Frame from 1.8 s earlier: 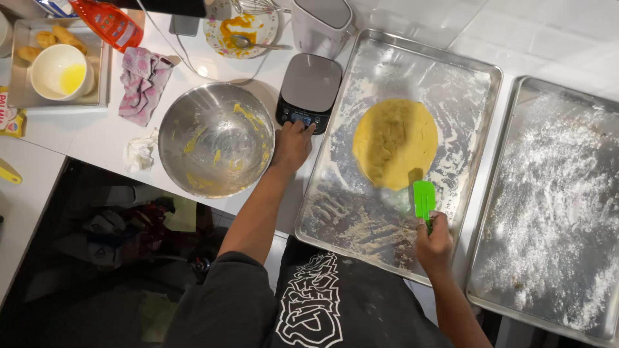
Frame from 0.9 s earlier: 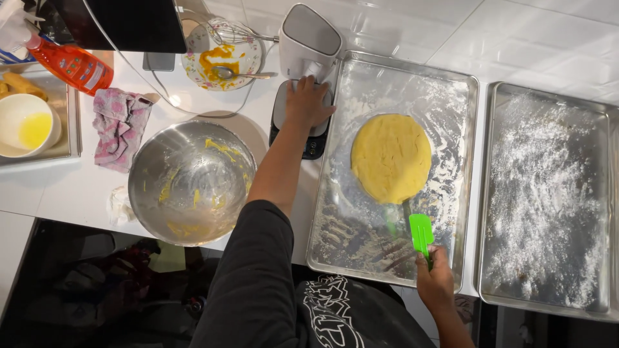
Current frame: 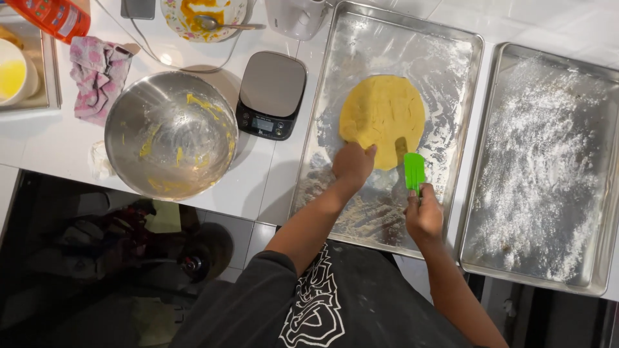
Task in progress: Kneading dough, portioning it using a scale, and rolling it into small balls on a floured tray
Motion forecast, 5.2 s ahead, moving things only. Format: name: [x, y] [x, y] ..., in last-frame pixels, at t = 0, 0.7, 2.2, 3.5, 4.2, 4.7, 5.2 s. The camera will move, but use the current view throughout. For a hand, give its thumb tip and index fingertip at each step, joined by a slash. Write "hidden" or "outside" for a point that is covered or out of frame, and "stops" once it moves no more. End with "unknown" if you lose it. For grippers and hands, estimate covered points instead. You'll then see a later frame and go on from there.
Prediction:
green spatula: [415, 177] [380, 159] [349, 151] [407, 193] [401, 192] stops
small yellow dough portion: hidden hidden [339, 164] [358, 168] stops
left hand: [375, 148]/[360, 159] [370, 155]/[361, 160] [342, 169]/[337, 167] [276, 144]/[248, 126] [273, 136]/[247, 118] stops
right hand: [414, 192]/[411, 193] [392, 179]/[394, 172] [363, 166]/[364, 165] [406, 209]/[409, 220] [401, 208]/[404, 218] [398, 209]/[400, 218] [398, 212]/[400, 219]

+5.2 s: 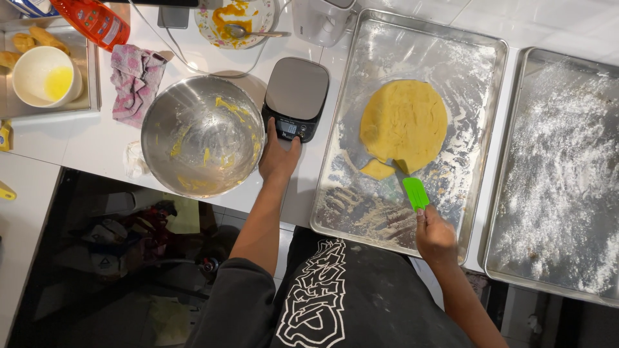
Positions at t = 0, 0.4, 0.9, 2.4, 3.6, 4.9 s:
green spatula: [417, 196] [417, 196] [422, 193] [427, 195] [432, 189] [420, 172]
small yellow dough portion: [376, 170] [376, 170] [379, 167] [293, 91] [379, 169] [375, 160]
left hand: [296, 137]/[267, 116] [297, 137]/[268, 118] [380, 174]/[367, 154] [379, 179]/[378, 160] [377, 167]/[378, 154] [379, 169]/[376, 171]
right hand: [418, 213]/[419, 220] [417, 212]/[419, 219] [421, 209]/[423, 218] [426, 211]/[426, 221] [432, 204]/[431, 212] [423, 187]/[414, 198]

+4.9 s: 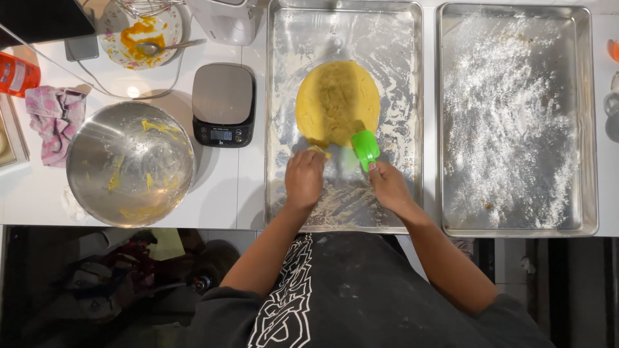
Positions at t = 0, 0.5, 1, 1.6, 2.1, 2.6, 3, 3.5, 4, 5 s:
green spatula: [367, 153] [388, 158] [391, 164] [390, 164] [385, 161] [339, 143] [316, 137] [319, 141] [330, 144] [348, 155]
small yellow dough portion: [318, 151] [320, 156] [266, 113] [222, 97] [222, 97] [222, 97] [222, 97] [222, 97] [222, 97] [228, 91]
left hand: [325, 159]/[323, 161] [314, 160]/[306, 147] [266, 119]/[258, 105] [187, 79]/[167, 62] [188, 90]/[172, 74] [293, 138]/[286, 132] [316, 145]/[306, 151] [313, 150]/[307, 150] [307, 161]/[304, 154] [225, 93]/[224, 80]
right hand: [372, 166]/[368, 179] [392, 170]/[385, 186] [394, 175]/[388, 190] [392, 179]/[390, 197] [387, 174]/[386, 192] [347, 154]/[351, 154] [332, 146]/[335, 146] [327, 154]/[333, 157] [335, 157]/[340, 160] [358, 168]/[359, 172]

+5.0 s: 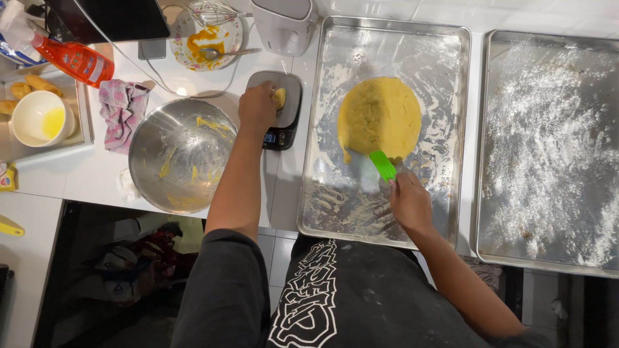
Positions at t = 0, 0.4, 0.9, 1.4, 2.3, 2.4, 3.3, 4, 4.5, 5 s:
green spatula: [384, 167] [398, 165] [398, 166] [397, 168] [388, 181] [389, 180] [410, 191] stops
small yellow dough portion: [278, 98] [275, 99] [275, 99] [275, 99] [279, 89] [282, 85] [378, 175] [390, 166] [388, 174] [388, 159]
left hand: [273, 99]/[273, 88] [263, 97]/[270, 65] [255, 71]/[260, 48] [226, 61]/[237, 57] [285, 94]/[267, 92] [287, 93]/[265, 86] [389, 183]/[384, 169] [395, 177]/[386, 158] [385, 179]/[386, 165] [396, 176]/[381, 154]
right hand: [393, 180]/[393, 184] [406, 181]/[407, 182] [405, 184]/[407, 185] [404, 184]/[407, 189] [398, 188]/[407, 181] [396, 188]/[404, 181] [389, 178]/[398, 171] [399, 172]/[400, 167] [389, 183]/[392, 164] [399, 168]/[402, 157]

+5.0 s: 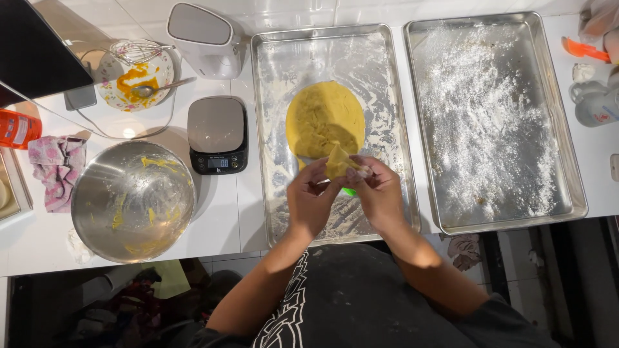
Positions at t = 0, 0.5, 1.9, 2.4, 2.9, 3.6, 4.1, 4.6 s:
small yellow dough portion: [338, 162] [343, 171] [335, 181] [334, 179] [341, 182] [336, 169] [326, 166] [331, 176]
left hand: [347, 178]/[329, 159] [338, 188]/[325, 155] [341, 194]/[332, 168] [321, 164]/[329, 167] [331, 185]/[336, 169] [339, 180]/[336, 168] [325, 171]/[323, 158] [334, 180]/[335, 160]
right hand: [349, 170]/[350, 158] [348, 175]/[353, 160] [341, 192]/[343, 170] [346, 180]/[361, 180] [340, 194]/[347, 173] [344, 182]/[341, 171] [327, 194]/[334, 171] [342, 194]/[351, 155]

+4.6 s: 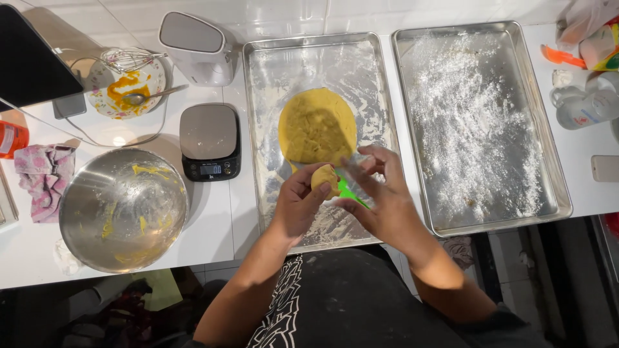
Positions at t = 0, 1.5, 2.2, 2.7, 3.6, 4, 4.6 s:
small yellow dough portion: [325, 180] [330, 179] [336, 185] [338, 179] [339, 176] [387, 190] [468, 172]
left hand: [328, 184]/[328, 164] [325, 181]/[331, 161] [337, 189]/[340, 160] [336, 191]/[337, 165] [338, 185]/[338, 168] [391, 222]/[381, 181] [446, 204]/[442, 184]
right hand: [336, 197]/[344, 159] [340, 187]/[338, 179] [347, 187]/[348, 190] [340, 187]/[343, 161] [345, 203]/[351, 169] [393, 190]/[391, 180] [451, 175]/[464, 155]

